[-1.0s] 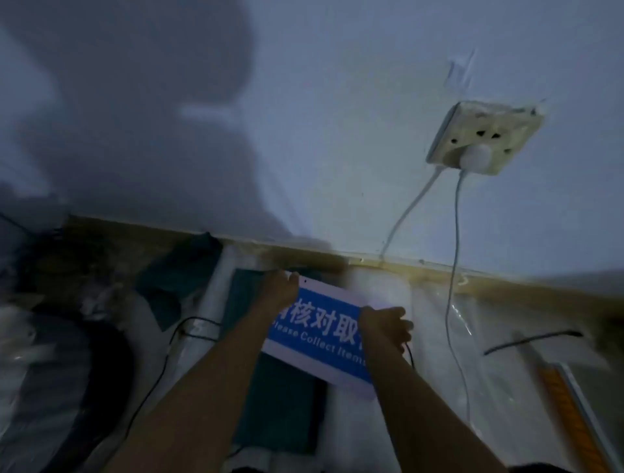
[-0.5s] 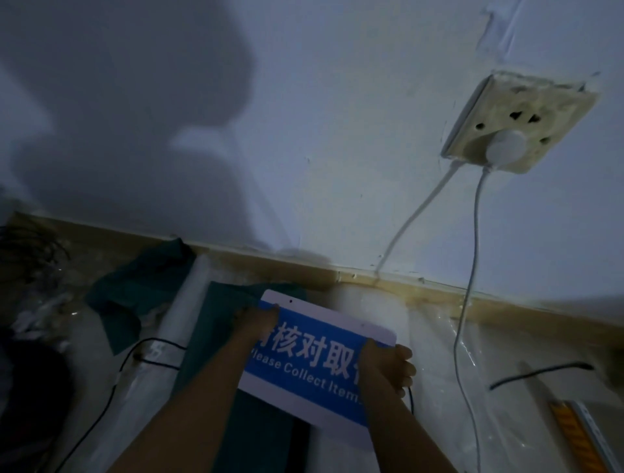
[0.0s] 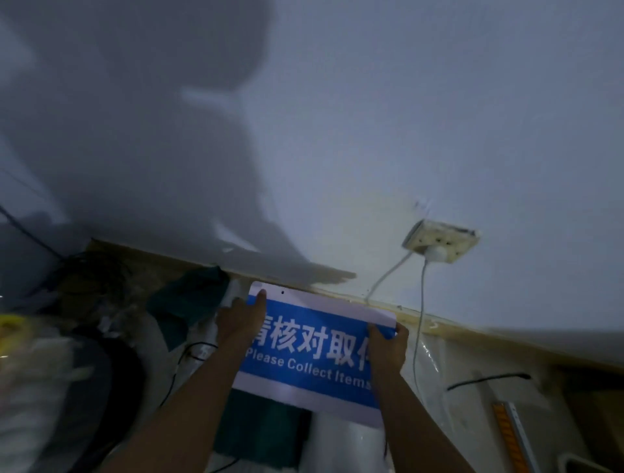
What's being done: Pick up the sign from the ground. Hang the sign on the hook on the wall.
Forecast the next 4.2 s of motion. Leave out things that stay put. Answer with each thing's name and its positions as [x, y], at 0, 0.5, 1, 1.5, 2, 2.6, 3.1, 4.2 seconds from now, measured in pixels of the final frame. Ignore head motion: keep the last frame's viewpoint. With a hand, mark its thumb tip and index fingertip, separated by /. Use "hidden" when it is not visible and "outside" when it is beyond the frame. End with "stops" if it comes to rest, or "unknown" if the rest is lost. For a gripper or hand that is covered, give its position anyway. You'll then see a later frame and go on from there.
blue and white sign: [314, 353] outside hidden hidden hidden hidden hidden hidden
left hand: [263, 287]/[242, 304] outside unknown
right hand: [368, 322]/[385, 324] outside unknown

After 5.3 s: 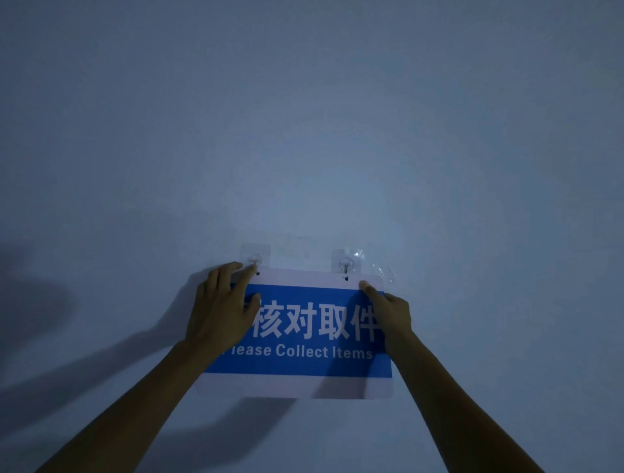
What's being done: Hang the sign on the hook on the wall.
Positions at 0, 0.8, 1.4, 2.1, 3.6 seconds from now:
left hand: [258, 295]/[250, 267] [245, 309]/[248, 270] [244, 330]/[237, 265] [250, 341]/[232, 316] [232, 332]/[201, 308]
right hand: [361, 281]/[364, 304] [363, 279]/[386, 278] [359, 308]/[362, 274] [376, 317]/[376, 318] [372, 318]/[380, 317]

